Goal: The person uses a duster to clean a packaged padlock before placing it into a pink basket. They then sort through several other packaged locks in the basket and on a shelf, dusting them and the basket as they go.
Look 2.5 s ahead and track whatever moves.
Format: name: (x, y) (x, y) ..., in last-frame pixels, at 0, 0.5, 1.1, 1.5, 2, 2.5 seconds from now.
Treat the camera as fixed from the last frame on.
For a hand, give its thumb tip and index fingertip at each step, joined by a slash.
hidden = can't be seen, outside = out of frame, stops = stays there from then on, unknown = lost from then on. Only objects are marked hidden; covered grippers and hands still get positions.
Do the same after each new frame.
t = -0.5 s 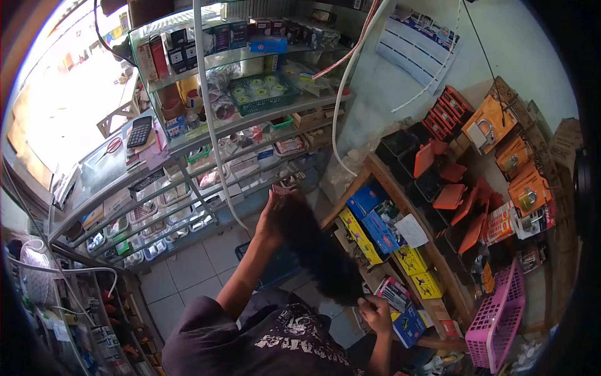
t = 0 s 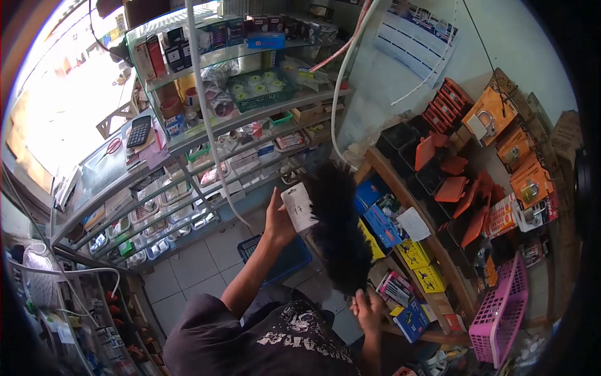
black feather duster: (342, 232) (305, 233) (320, 222) (299, 237) (301, 228) (317, 216)
packaged padlock on white card: (300, 208) (270, 184) (267, 186) (268, 175) (279, 173) (284, 182)
left hand: (282, 190)/(306, 188) (250, 172)/(286, 167) (243, 165)/(276, 163) (244, 160)/(276, 160) (261, 162)/(292, 162) (276, 166)/(302, 164)
right hand: (358, 291)/(357, 301) (338, 288)/(337, 289) (338, 285)/(336, 286) (338, 289)/(337, 293) (339, 283)/(341, 293) (340, 277)/(342, 288)

